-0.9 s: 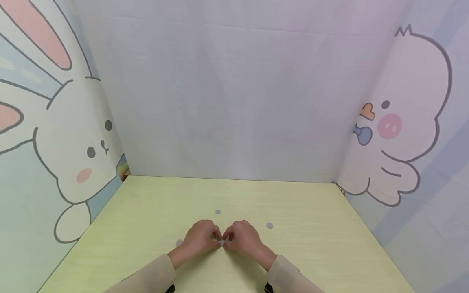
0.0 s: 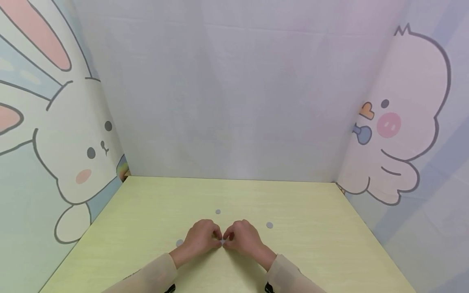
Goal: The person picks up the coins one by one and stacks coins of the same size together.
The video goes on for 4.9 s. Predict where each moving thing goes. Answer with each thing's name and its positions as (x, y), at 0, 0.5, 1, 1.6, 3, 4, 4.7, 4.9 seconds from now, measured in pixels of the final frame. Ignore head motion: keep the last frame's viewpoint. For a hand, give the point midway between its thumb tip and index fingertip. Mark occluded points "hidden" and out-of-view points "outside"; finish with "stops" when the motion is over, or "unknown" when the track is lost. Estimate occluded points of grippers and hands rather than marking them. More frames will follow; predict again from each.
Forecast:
right hand: (223, 246) (234, 238) (258, 226) (271, 224) (271, 228) stops

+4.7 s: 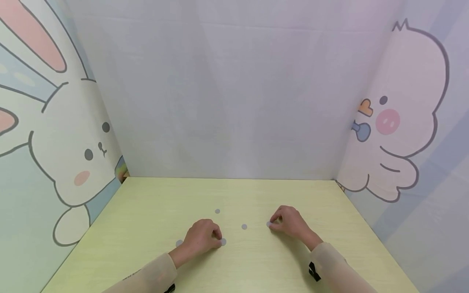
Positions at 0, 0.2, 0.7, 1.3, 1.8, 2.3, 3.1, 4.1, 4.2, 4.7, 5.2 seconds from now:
large silver coin: (270, 224) (269, 225) (269, 224) (268, 225) (260, 228) (250, 231) (236, 236) (225, 240) stops
right hand: (271, 227) (270, 227) (270, 228) (269, 229) (261, 231) (252, 235) (237, 239) (225, 244) stops

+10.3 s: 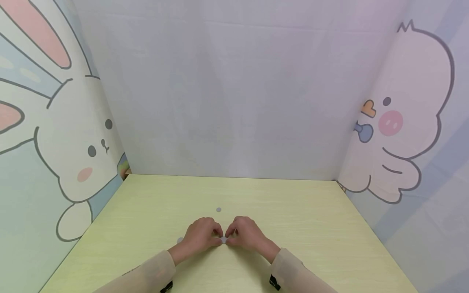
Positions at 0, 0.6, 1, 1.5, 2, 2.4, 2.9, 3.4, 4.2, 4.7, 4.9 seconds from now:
right hand: (226, 243) (229, 242) (235, 236) (239, 227) (238, 221) (231, 216) (222, 212) (220, 212) stops

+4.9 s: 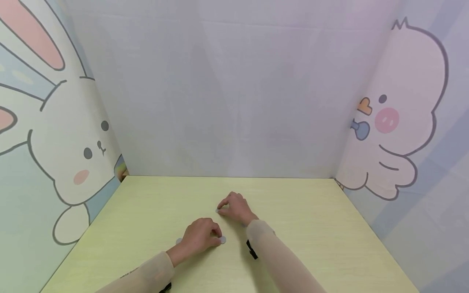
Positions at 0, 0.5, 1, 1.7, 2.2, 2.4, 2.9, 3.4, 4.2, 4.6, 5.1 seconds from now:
small silver coin: (218, 211) (224, 215) (227, 219) (231, 225) (234, 230) (236, 232) (239, 236) (244, 238) (247, 239) stops
right hand: (217, 213) (223, 218) (227, 222) (230, 229) (234, 234) (235, 235) (240, 240) (244, 242) stops

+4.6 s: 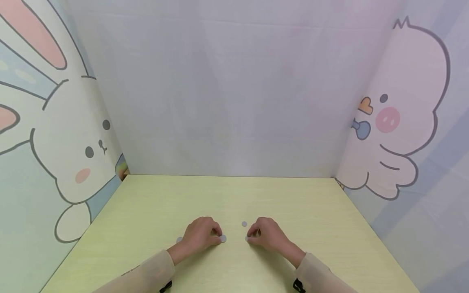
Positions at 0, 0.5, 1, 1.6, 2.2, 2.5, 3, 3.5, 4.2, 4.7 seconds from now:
left hand: (221, 243) (221, 242) (221, 243) (220, 242) (220, 243) (220, 243) (227, 240) (238, 241) (243, 244) (245, 242)

